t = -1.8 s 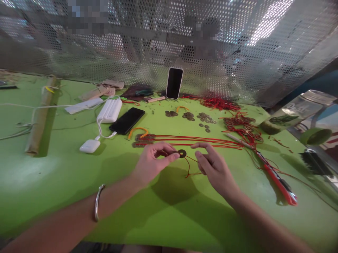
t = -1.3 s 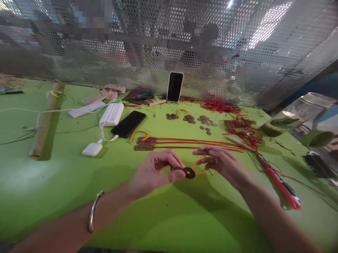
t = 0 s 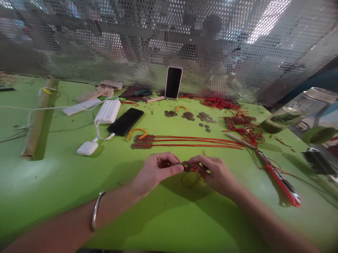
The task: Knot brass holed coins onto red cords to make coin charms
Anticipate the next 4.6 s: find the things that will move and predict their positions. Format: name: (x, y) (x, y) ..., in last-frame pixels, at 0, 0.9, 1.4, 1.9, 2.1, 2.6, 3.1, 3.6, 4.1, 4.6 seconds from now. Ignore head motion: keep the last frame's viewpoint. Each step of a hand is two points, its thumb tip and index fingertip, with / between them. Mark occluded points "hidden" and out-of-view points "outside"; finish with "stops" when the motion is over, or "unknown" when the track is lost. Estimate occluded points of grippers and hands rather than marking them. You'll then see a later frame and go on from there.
left hand: (186, 168)/(180, 170) (187, 170)/(181, 172) (188, 171)/(180, 170) (185, 168)/(178, 170) (183, 164)/(176, 166) (182, 163)/(175, 168) (183, 166)/(174, 169) (186, 170)/(180, 169) (184, 173)/(184, 162) (186, 175)/(189, 164)
right hand: (193, 165)/(188, 165) (195, 166)/(187, 165) (190, 173)/(179, 167) (190, 169)/(186, 168) (224, 142)/(223, 140) (260, 129)/(274, 122) (187, 170)/(182, 158) (190, 171)/(187, 164) (193, 171)/(190, 163) (195, 174)/(192, 166)

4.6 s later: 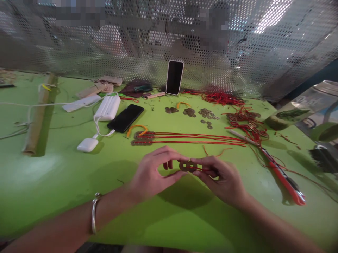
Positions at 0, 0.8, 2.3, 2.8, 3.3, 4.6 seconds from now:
red cord with knotted brass coins: (188, 166) (186, 171) (175, 153) stops
left hand: (186, 172)/(189, 162) (189, 174)/(189, 172) (177, 154)/(173, 158) (176, 153)/(174, 156) (176, 153)/(172, 157) (176, 153)/(171, 156)
right hand: (195, 171)/(192, 164) (191, 174)/(187, 168) unknown

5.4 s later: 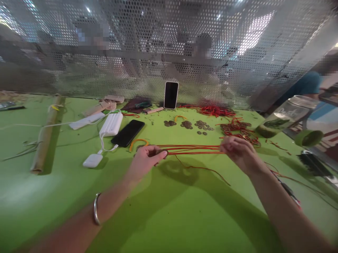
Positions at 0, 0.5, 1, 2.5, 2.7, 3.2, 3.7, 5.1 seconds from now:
red cord with knotted brass coins: (165, 153) (184, 193) (184, 181) (186, 187) (185, 186) (183, 177) (177, 167) (181, 169)
brass holed coin: hidden hidden hidden (193, 168) (190, 173) (204, 161) hidden (188, 168)
left hand: (168, 153)/(165, 157) (186, 197)/(184, 193) (188, 183)/(186, 183) (191, 189)/(189, 189) (191, 190)/(190, 190) (186, 178)/(183, 178) (180, 167)/(179, 168) (182, 169)/(181, 169)
right hand: (227, 143)/(228, 148) (206, 158)/(207, 163) (192, 170)/(184, 164) (189, 174)/(189, 165) (188, 178)/(187, 170) (205, 160)/(197, 159) (229, 252)/(224, 241) (186, 168)/(193, 173)

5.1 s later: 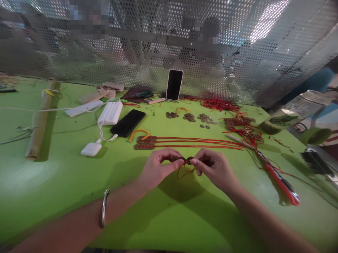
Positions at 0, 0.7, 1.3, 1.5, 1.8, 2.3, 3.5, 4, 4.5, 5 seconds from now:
red cord with knotted brass coins: (183, 162) (182, 161) (182, 160) (181, 158) (178, 153) (174, 147) (179, 156) stops
brass holed coin: (190, 160) (190, 159) (187, 160) (185, 158) (181, 152) (176, 147) (185, 157) (184, 156) stops
left hand: (184, 162)/(183, 161) (184, 162)/(183, 161) (184, 161)/(183, 161) (182, 159)/(180, 159) (177, 153)/(176, 153) (173, 148)/(172, 148) (183, 158)/(179, 159) (182, 157)/(178, 158) stops
right hand: (189, 161)/(195, 166) (189, 159)/(196, 165) (185, 163)/(192, 169) (189, 161)/(189, 163) (230, 134)/(230, 132) (267, 159)/(261, 158) (183, 161)/(188, 154) (185, 162)/(185, 153) (187, 160)/(185, 153) (188, 162)/(184, 149)

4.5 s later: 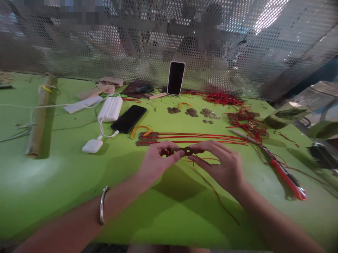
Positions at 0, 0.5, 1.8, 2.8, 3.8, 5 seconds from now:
red cord with knotted brass coins: (184, 151) (183, 151) (187, 158) (188, 159) (186, 157) (180, 150)
brass holed coin: (188, 151) (186, 152) (191, 159) (191, 159) (189, 157) (184, 150)
left hand: (186, 152)/(182, 154) (185, 151)/(180, 154) (189, 158)/(183, 162) (188, 158)/(181, 162) (188, 158)/(183, 160) (181, 149)/(177, 153)
right hand: (192, 156)/(190, 149) (192, 158)/(188, 145) (194, 158)/(194, 156) (196, 161)/(196, 153) (194, 161)/(190, 161) (284, 123)/(284, 120)

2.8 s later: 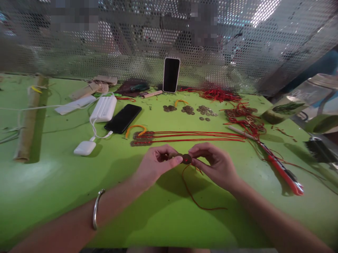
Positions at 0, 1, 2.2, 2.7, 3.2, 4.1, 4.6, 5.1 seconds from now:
red cord with knotted brass coins: (183, 159) (181, 157) (176, 149) (180, 155) (181, 156) (185, 159) stops
brass holed coin: (186, 159) (184, 157) (179, 149) (183, 155) (184, 156) (192, 159) stops
left hand: (183, 158)/(176, 163) (183, 158)/(178, 160) (175, 149)/(172, 153) (181, 155)/(176, 157) (183, 157)/(177, 159) (185, 166)/(185, 151) stops
right hand: (191, 161)/(191, 153) (189, 161)/(185, 161) (281, 118)/(281, 116) (185, 167)/(176, 147) (188, 161)/(183, 154) (193, 163)/(191, 155) stops

